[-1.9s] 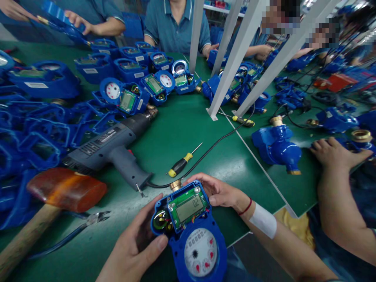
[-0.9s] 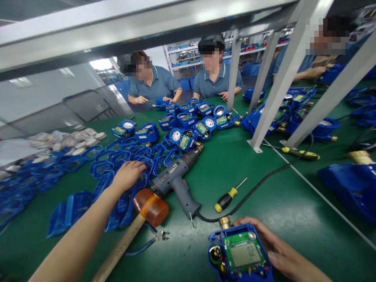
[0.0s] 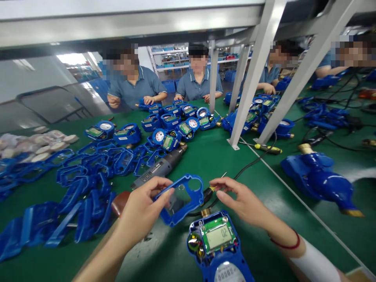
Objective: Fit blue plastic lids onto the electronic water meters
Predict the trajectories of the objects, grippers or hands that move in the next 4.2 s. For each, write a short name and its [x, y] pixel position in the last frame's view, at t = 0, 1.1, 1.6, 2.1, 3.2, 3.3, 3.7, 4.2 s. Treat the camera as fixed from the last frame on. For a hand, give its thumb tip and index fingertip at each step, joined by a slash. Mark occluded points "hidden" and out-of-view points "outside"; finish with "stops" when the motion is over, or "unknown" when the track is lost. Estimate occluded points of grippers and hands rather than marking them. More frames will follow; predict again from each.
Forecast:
blue plastic lid with clear window: [181, 200] hidden hidden [187, 195] [205, 184] [204, 186] [200, 195] [205, 178]

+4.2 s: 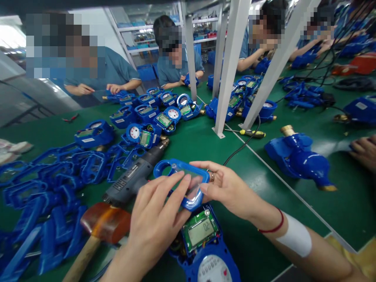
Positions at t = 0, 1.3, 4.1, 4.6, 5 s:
blue electronic water meter: [203, 247] [203, 247] [205, 248] [199, 226] [199, 226]
blue plastic lid with clear window: [182, 182] [184, 245] hidden [179, 204] [177, 200]
left hand: [185, 199]/[189, 181] [185, 266]/[169, 224] unknown
right hand: [194, 190]/[190, 165] [209, 201]/[200, 191] [209, 257]/[202, 204] [192, 183]/[182, 182] [189, 182]/[181, 179]

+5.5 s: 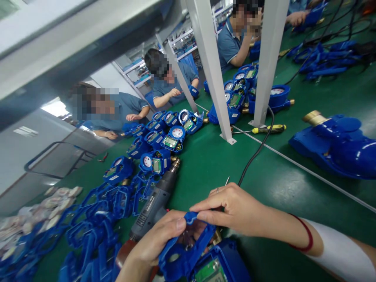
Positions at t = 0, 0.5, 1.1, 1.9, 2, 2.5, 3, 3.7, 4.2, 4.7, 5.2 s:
blue plastic lid with clear window: [187, 246] [187, 242] [181, 238] [177, 239] [176, 239] [177, 233] [177, 237] [181, 239] [179, 238] [188, 242] [188, 240]
left hand: [187, 221]/[204, 229] [190, 215]/[202, 223] [181, 210]/[198, 213] [175, 207]/[195, 215] [174, 206]/[195, 212] [172, 203]/[193, 207] [171, 206]/[195, 211] [179, 204]/[200, 213] [176, 205]/[198, 213] [193, 207]/[210, 230] [203, 206]/[216, 239]
right hand: [198, 219]/[186, 214] [200, 213]/[189, 208] [202, 212]/[187, 201] [205, 221]/[187, 203] [205, 221]/[186, 202] [198, 210]/[185, 195] [198, 215]/[186, 195] [203, 219]/[189, 194] [199, 208]/[188, 195] [198, 209]/[195, 207] [205, 212]/[197, 207]

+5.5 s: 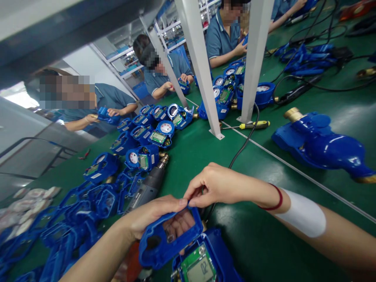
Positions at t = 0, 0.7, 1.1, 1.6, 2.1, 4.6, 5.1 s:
blue electronic water meter: [207, 263] [207, 263] [207, 263] [207, 263] [207, 263] outside outside
blue plastic lid with clear window: [171, 236] [172, 229] [177, 220] [172, 212] [157, 277] hidden hidden
left hand: [189, 199]/[198, 230] [185, 194]/[196, 219] [173, 188]/[189, 199] [154, 204]/[171, 197] outside/[145, 250] unknown
right hand: [191, 205]/[185, 203] [186, 209]/[178, 196] [185, 203]/[183, 195] [181, 204]/[180, 192] [207, 277]/[192, 218] outside/[191, 235] outside/[185, 233]

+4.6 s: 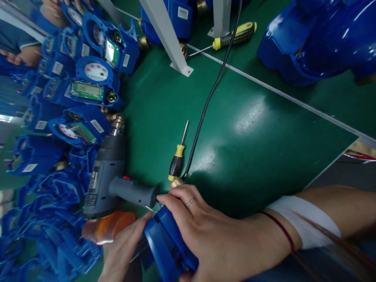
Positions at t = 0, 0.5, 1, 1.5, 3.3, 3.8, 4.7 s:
blue electronic water meter: [185, 247] [183, 250] [182, 254] [186, 251] [183, 244] [184, 253] [230, 259]
blue plastic lid with clear window: hidden hidden [150, 253] [151, 252] [153, 256] [154, 242] outside
right hand: outside/[159, 200] [160, 257]/[151, 201] [161, 259]/[149, 205] [163, 261]/[148, 209] outside/[152, 213] [182, 268]/[167, 188] [258, 241]/[216, 205]

